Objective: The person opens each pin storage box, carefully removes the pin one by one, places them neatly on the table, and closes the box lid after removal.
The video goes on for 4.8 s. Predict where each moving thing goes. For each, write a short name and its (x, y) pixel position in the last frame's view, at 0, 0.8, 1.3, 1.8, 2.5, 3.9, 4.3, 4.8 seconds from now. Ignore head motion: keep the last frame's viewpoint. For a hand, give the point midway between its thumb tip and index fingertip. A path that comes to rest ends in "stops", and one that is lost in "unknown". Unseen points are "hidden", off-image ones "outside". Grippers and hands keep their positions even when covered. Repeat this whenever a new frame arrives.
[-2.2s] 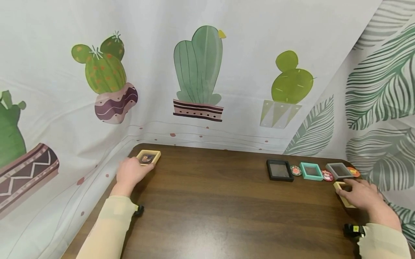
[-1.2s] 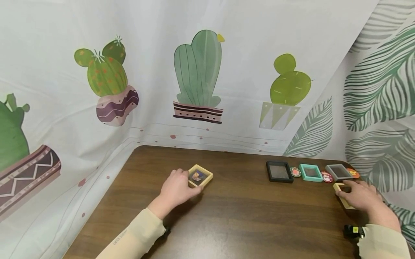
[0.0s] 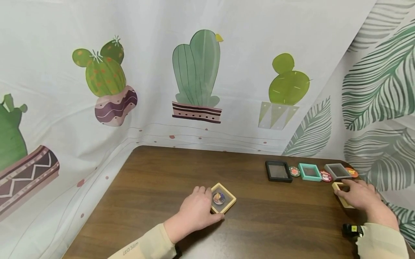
small yellow hinged display box: (220, 199) (223, 203) (223, 204) (223, 204) (224, 204) (228, 208) stops
round dark blue and orange pin: (219, 199) (221, 202) (221, 204) (221, 204) (222, 204) (227, 208) stops
left hand: (211, 203) (214, 213) stops

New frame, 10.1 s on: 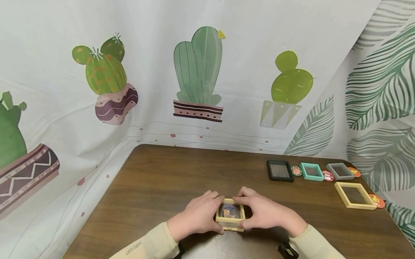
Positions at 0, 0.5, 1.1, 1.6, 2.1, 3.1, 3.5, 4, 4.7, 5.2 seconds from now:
left hand: (219, 214) (219, 215) (218, 215) (219, 211) (221, 208) stops
right hand: (231, 210) (232, 205) (233, 202) (234, 196) (235, 194) (236, 190) (236, 187) (237, 179) (229, 192) (223, 200)

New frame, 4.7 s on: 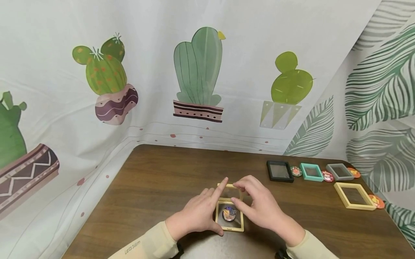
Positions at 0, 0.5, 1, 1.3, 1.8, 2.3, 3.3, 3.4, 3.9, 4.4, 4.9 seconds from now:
right hand: (229, 192) (223, 201) (222, 211) (222, 214) (223, 214) (223, 214) (224, 218) (224, 218) (225, 218) (224, 216) (225, 213)

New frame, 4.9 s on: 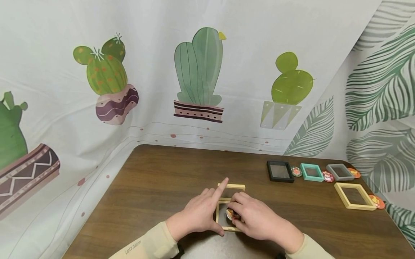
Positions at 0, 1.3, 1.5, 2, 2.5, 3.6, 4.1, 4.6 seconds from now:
round dark blue and orange pin: (231, 214) (264, 181) (271, 176) (292, 171) (310, 172) hidden hidden hidden
right hand: (226, 213) (257, 178) (264, 174) (284, 169) (300, 170) (320, 187) (320, 188) (324, 193)

